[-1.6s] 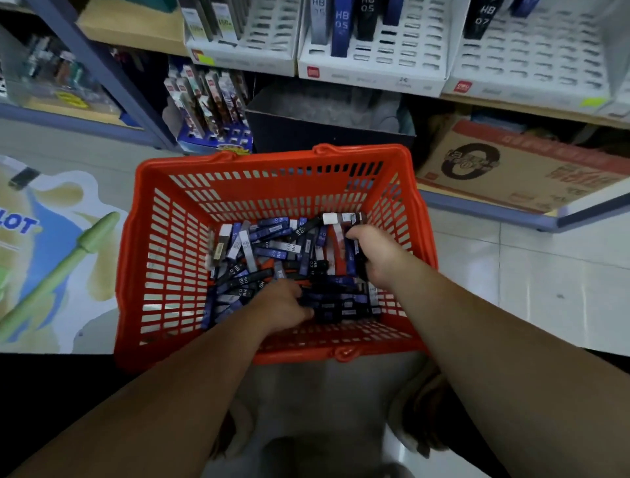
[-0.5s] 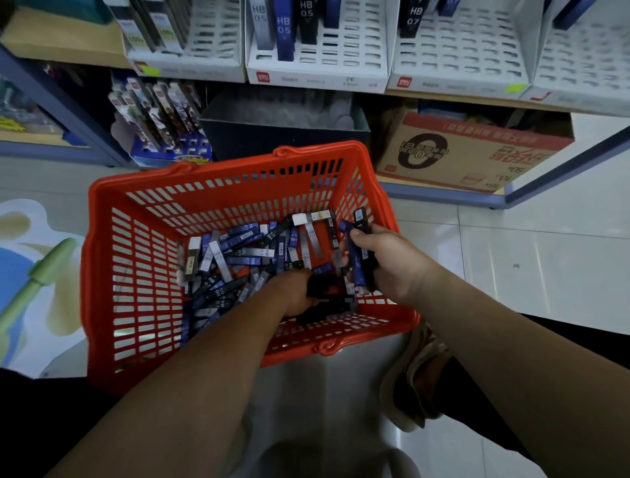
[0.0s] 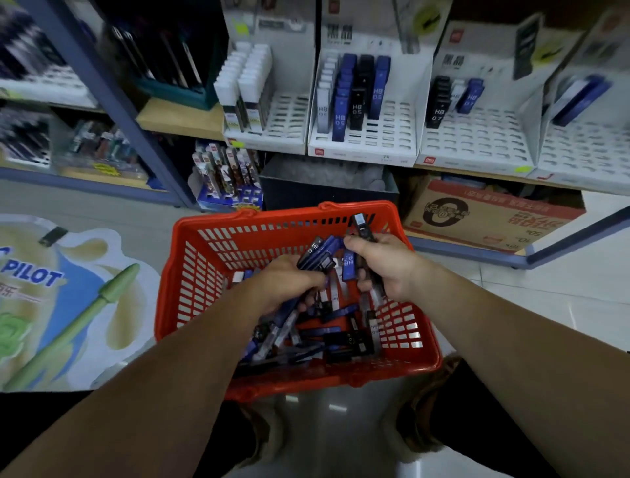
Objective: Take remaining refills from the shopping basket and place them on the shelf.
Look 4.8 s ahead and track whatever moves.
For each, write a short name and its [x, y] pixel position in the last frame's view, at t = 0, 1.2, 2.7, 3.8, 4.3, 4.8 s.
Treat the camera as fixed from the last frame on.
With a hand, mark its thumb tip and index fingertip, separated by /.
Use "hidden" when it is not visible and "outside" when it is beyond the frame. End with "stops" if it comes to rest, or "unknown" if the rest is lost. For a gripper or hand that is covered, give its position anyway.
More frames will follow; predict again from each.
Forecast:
bunch of pencil lead refills: [307, 271] [293, 109] [330, 87] [334, 96] [357, 100] [495, 63]
black lead refill case: [365, 237] [378, 96] [440, 136] [417, 147] [411, 131] [526, 97]
blue lead refill case: hidden [330, 128] [380, 139] [377, 162] [398, 172] [529, 141]
translucent white lead refill case: [377, 291] [395, 172] [468, 177] [441, 167] [464, 154] [568, 149]
left hand: [323, 285]/[322, 281] [339, 134]/[331, 154] [358, 103]/[347, 110] [359, 124]/[348, 129] [383, 131]/[373, 132] [519, 102]/[501, 102]
right hand: [345, 241]/[344, 251] [342, 87]/[355, 108] [432, 73]/[421, 128] [393, 109]/[383, 107] [423, 89]/[426, 89] [542, 65]/[551, 58]

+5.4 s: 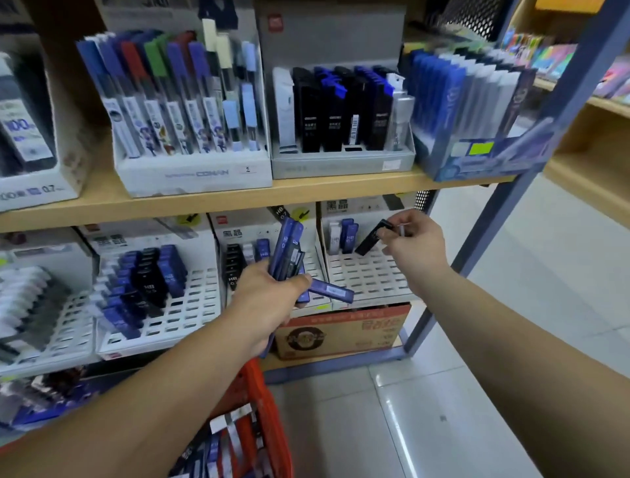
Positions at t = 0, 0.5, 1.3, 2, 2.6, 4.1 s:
bunch of pencil lead refills: [286, 256] [302, 253] [291, 245] [318, 263] [316, 267] [291, 251]
black lead refill case: [372, 239] [363, 228] stops
blue lead refill case: [331, 290] [349, 275] [334, 265] [370, 238] [357, 240] hidden
blue lead refill case: hidden hidden hidden hidden [336, 278] [339, 262]
blue lead refill case: hidden hidden hidden hidden [306, 254] [272, 235]
left hand: [307, 273]/[296, 276] [323, 265]/[315, 267] [318, 261]/[307, 260] [338, 281]/[331, 279] [345, 284]/[337, 279] [322, 260]/[319, 264]
right hand: [379, 230]/[388, 226] [369, 225]/[364, 216] [326, 282]/[323, 266] [379, 237]/[380, 227] [366, 235]/[363, 230] [335, 275]/[333, 260]

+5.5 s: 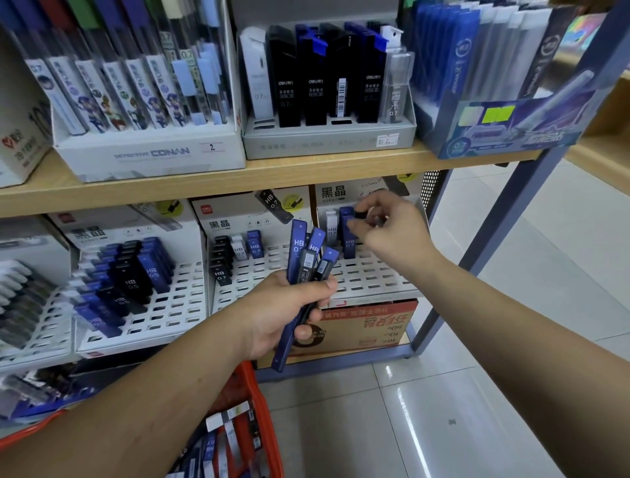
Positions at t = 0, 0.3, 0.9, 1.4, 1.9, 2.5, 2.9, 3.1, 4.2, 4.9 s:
bunch of pencil lead refills: [308, 268] [313, 277] [296, 292] [285, 267] [304, 267] [297, 266] [299, 264] [302, 264] [295, 265] [295, 266]
blue lead refill case: [296, 250] [304, 257] [322, 233] [316, 261] [374, 232] [354, 244] [349, 248] [356, 247] [351, 248] [351, 248]
blue lead refill case: [313, 247] [318, 247] [328, 247] [325, 277] [381, 244] [364, 255] [377, 254] [377, 254] [362, 255] [353, 258]
left hand: [339, 287]/[334, 289] [340, 303]/[332, 299] [325, 310]/[305, 311] [317, 262]/[321, 276] [320, 274]/[318, 278] [318, 279]/[319, 278] [317, 277]/[319, 274] [322, 275]/[319, 274] [319, 282]/[320, 270] [320, 283]/[321, 278]
right hand: [352, 221]/[355, 215] [310, 247]/[305, 237] [338, 220]/[337, 220] [324, 244]/[324, 245] [384, 218]/[381, 216] [364, 233]/[358, 221] [371, 222]/[360, 222] [372, 226]/[364, 225] [357, 238]/[368, 224] [358, 246]/[351, 241]

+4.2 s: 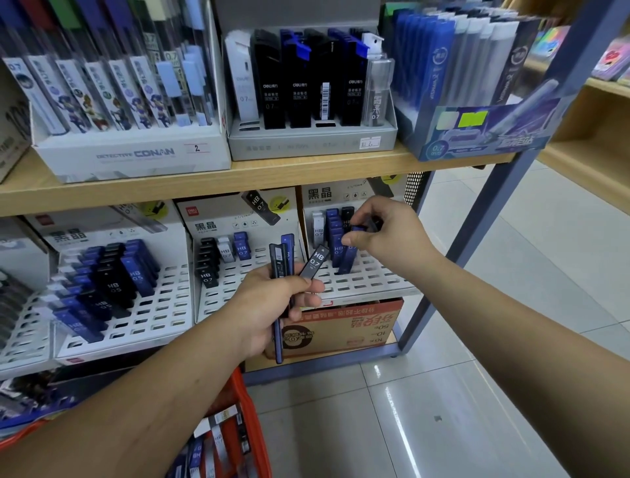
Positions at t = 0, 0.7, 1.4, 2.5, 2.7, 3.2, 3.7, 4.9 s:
bunch of pencil lead refills: [282, 266] [282, 267] [239, 272] [269, 251] [275, 253] [281, 266] [263, 269] [241, 267]
blue lead refill case: [348, 255] [339, 258] hidden hidden [335, 255] stops
translucent white lead refill case: hidden hidden [300, 280] [319, 271] [318, 229] [323, 225] [318, 229] hidden
blue lead refill case: [287, 251] [285, 252] [244, 254] [276, 236] [275, 239] [284, 250] [264, 254] [257, 249]
blue lead refill case: [278, 337] [276, 339] [195, 386] [257, 339] [262, 337] [249, 355] [238, 350] [198, 361]
black lead refill case: hidden [366, 236] [314, 280] hidden hidden hidden hidden hidden
black lead refill case: [314, 263] [309, 263] [261, 270] hidden hidden hidden [278, 268] [266, 273]
left hand: [306, 282]/[307, 270] [307, 283]/[308, 278] [274, 282]/[273, 284] [300, 260]/[300, 271] [301, 259]/[300, 270] [302, 282]/[297, 290] [287, 289]/[281, 289] [265, 293]/[260, 283]
right hand: [343, 238]/[353, 225] [344, 247]/[337, 241] [300, 229]/[288, 220] [325, 250]/[322, 236] [329, 212]/[330, 208] [333, 213]/[332, 208] [328, 222]/[320, 220] [262, 245]/[265, 245]

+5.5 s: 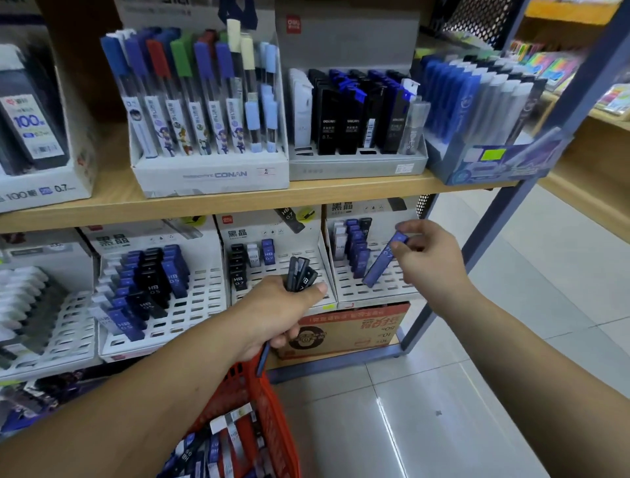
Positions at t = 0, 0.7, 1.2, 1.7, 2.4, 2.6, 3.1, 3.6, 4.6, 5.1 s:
bunch of pencil lead refills: [298, 278] [311, 273] [286, 248] [212, 247] [261, 270] [286, 274] [291, 280] [272, 285] [198, 273] [193, 288]
blue lead refill case: [384, 259] [364, 270] stops
blue lead refill case: [263, 357] [287, 348] [307, 311] [275, 290] [294, 316] [352, 286] [368, 282] stops
black lead refill case: hidden hidden [385, 299] [355, 344] hidden hidden hidden hidden [234, 292] [250, 280]
black lead refill case: [307, 279] [323, 271] hidden hidden [272, 269] [299, 271] [306, 278] [285, 284] [208, 269] [209, 289]
left hand: [326, 283]/[310, 299] [333, 290]/[329, 290] [310, 246]/[313, 254] [238, 245]/[246, 254] [284, 280]/[280, 293] [303, 274]/[298, 288] [305, 296]/[305, 293] [289, 302]/[289, 302] [219, 280]/[223, 285] [211, 310]/[212, 301]
right hand: [395, 241]/[394, 230] [373, 265]/[366, 264] [352, 271]/[345, 270] [292, 311]/[288, 317] [287, 303]/[283, 277] [357, 270]/[360, 260] [372, 280]/[369, 276] [359, 262]/[343, 246] [237, 297]/[228, 292] [253, 283]/[253, 275]

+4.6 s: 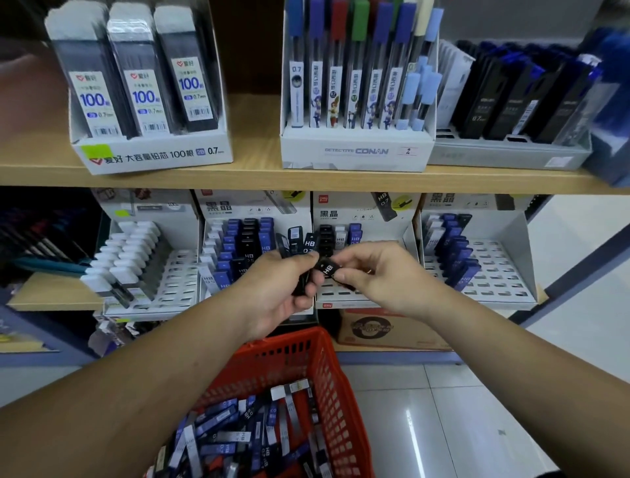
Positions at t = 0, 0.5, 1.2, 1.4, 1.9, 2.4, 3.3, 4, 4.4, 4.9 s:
bunch of pencil lead refills: [297, 248] [291, 262] [284, 262] [295, 261] [289, 265] [271, 257] [297, 255] [388, 261] [422, 277] [421, 264]
black lead refill case: [333, 272] [340, 262] [328, 267] [328, 264] [328, 257] stops
black lead refill case: [310, 245] [308, 265] [308, 266] [321, 267] [337, 269] [328, 273] hidden [331, 271] stops
black lead refill case: hidden [291, 260] [286, 259] [298, 257] [293, 264] [296, 272] [346, 265] [452, 284] [515, 239] [480, 233]
left hand: [317, 258]/[318, 264] [306, 286]/[305, 277] [302, 280]/[302, 271] [314, 279]/[313, 269] [298, 283]/[298, 287] [298, 276]/[297, 265] [320, 260]/[319, 268] [395, 263]/[390, 285] [427, 264]/[452, 276] [424, 288]/[416, 264]
right hand: [334, 277]/[329, 271] [342, 266]/[345, 258] [333, 271]/[342, 269] [327, 253]/[328, 250] [340, 266]/[345, 256] [333, 271]/[326, 267] [362, 243]/[355, 252] [454, 257]/[461, 249] [524, 237]/[534, 227] [495, 232]/[493, 226]

